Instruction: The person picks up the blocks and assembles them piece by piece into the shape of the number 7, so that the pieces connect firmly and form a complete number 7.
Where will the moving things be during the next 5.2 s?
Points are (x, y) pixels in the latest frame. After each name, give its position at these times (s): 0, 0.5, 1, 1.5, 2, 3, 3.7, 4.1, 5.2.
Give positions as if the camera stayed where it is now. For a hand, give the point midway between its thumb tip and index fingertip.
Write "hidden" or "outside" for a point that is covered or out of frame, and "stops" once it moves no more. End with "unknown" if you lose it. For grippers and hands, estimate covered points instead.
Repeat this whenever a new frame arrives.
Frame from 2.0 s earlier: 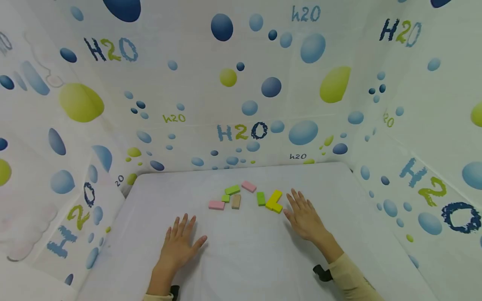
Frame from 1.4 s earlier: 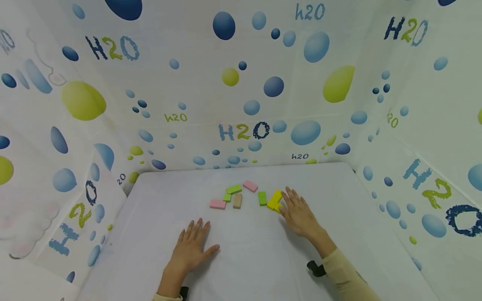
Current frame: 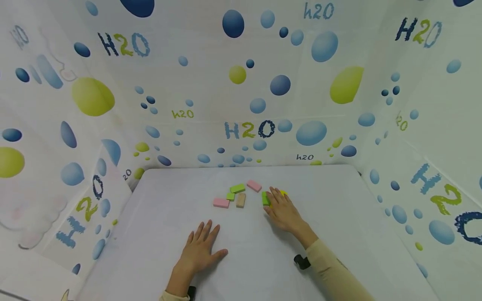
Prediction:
green rectangular block: (266, 198) (266, 198) (266, 198) (265, 200) (265, 200) (264, 204) (264, 209) (264, 211) (263, 216)
right hand: (261, 199) (258, 199) (258, 200) (259, 200) (259, 200) (259, 204) (258, 208) (258, 210) (257, 215)

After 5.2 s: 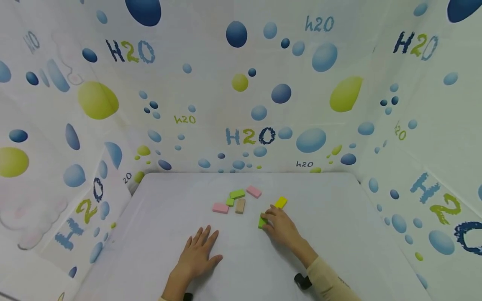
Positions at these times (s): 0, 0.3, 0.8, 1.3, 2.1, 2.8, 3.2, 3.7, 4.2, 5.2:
green rectangular block: (262, 222) (262, 224) (262, 227) (261, 230) (260, 237) (259, 243) (258, 248) (257, 253) stops
right hand: (256, 221) (256, 223) (255, 226) (255, 229) (254, 236) (253, 243) (252, 248) (250, 255) (250, 256) (244, 227)

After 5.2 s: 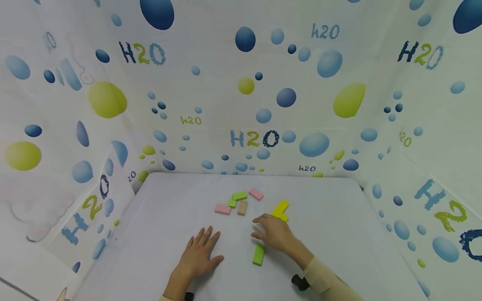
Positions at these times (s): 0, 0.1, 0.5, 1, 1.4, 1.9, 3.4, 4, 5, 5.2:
natural wood block: (242, 207) (242, 207) (242, 207) (242, 207) (242, 207) (242, 209) (244, 210) (246, 212) (251, 216) (251, 217)
right hand: (247, 229) (246, 227) (241, 221) (239, 215) (236, 214) (234, 211) (236, 213) (239, 215) (244, 219) (245, 220)

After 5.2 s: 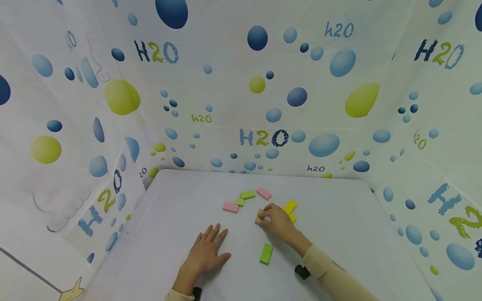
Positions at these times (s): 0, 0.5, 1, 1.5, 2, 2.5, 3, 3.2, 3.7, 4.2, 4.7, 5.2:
natural wood block: (259, 217) (261, 219) (264, 223) (267, 225) (268, 227) (269, 229) (270, 231) (270, 233) stops
right hand: (253, 219) (255, 221) (258, 224) (261, 227) (262, 230) (263, 232) (264, 234) (264, 235) stops

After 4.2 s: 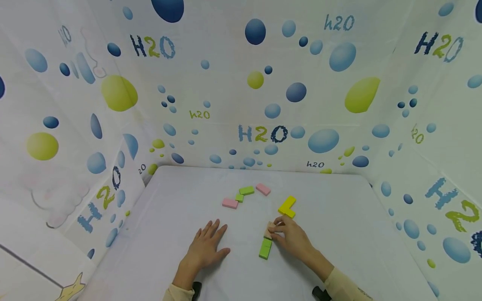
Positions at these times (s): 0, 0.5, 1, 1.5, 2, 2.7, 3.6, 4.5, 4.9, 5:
right hand: (265, 232) (265, 233) (265, 232) (265, 232) (265, 233) (264, 230) (261, 199) (257, 190) (254, 187) (254, 187)

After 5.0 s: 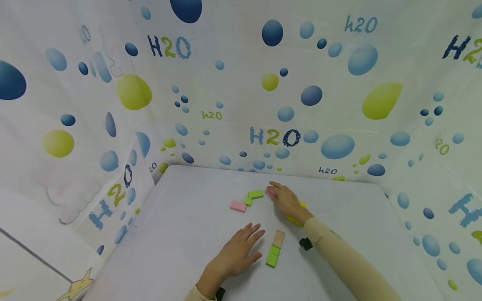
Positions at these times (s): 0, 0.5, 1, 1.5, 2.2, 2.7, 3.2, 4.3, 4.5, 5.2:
pink rectangular block: (271, 193) (271, 194) (272, 194) (273, 196) (277, 199) (278, 203) (279, 206) (281, 211) (281, 213) (283, 215)
left hand: (257, 242) (265, 248) stops
right hand: (264, 191) (264, 192) (265, 192) (266, 194) (270, 199) (271, 202) (271, 204) (273, 210) stops

